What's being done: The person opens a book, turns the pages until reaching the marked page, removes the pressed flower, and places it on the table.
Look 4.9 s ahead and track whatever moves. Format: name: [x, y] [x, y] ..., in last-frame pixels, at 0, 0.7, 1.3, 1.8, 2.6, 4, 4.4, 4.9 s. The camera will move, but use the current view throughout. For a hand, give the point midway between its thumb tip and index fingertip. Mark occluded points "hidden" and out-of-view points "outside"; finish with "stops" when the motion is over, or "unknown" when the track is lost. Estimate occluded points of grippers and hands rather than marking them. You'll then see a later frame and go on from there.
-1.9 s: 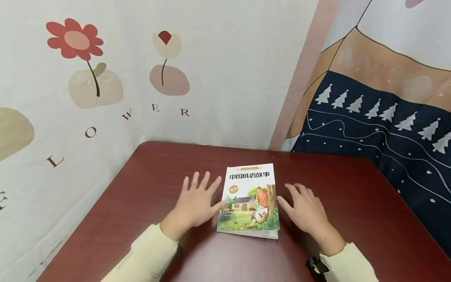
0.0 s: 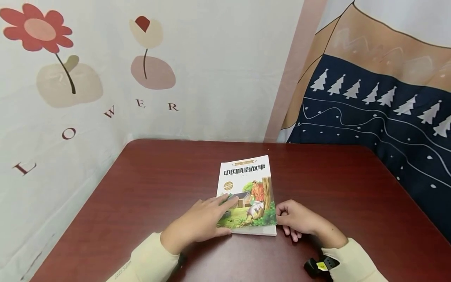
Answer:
illustrated paperback book: [246, 194] [246, 194] [247, 195] [246, 196] [242, 196] [231, 195] [227, 195] [227, 196]
left hand: [229, 215] [232, 209] [234, 202] [224, 196] [199, 192] [164, 207] [163, 215] [190, 215]

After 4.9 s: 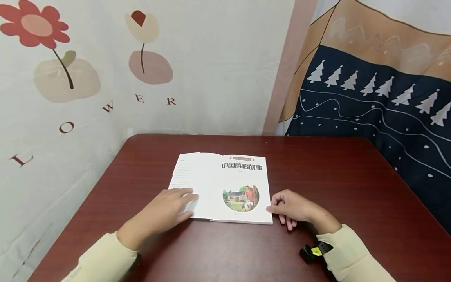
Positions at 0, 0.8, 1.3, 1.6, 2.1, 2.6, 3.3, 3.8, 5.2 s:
left hand: [187, 205] [226, 208] [229, 210] [229, 208] [229, 208] [228, 209] [227, 207] [228, 200] [226, 198]

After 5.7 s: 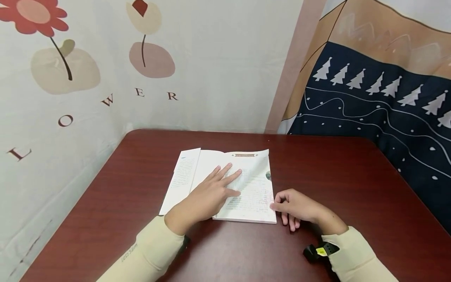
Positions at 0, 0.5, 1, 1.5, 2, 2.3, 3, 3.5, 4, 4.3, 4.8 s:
left hand: [226, 195] [226, 194] [223, 192] [222, 191] [221, 192] [219, 191] [216, 191] [219, 195] [230, 205] [230, 207] [230, 209]

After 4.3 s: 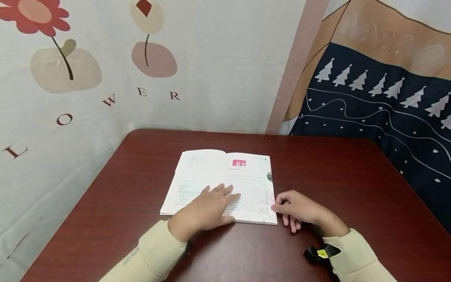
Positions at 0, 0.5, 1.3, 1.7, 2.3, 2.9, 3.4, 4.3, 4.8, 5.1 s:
left hand: [231, 208] [230, 209] [230, 209] [231, 208] [230, 207] [230, 205] [231, 203] [232, 185] [229, 198] [230, 199]

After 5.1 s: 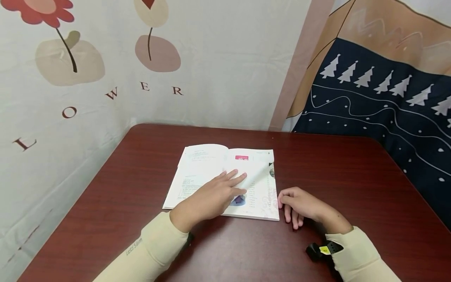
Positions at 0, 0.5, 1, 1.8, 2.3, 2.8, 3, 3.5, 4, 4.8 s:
left hand: [232, 195] [231, 193] [228, 189] [224, 185] [221, 184] [219, 187] [221, 187] [236, 202] stops

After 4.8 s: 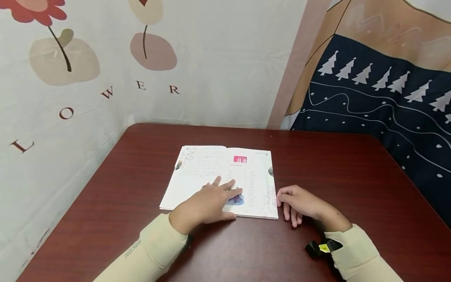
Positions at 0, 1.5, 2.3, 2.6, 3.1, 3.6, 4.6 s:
left hand: [233, 204] [233, 202] [231, 199] [231, 196] [233, 186] [236, 183] [229, 192]

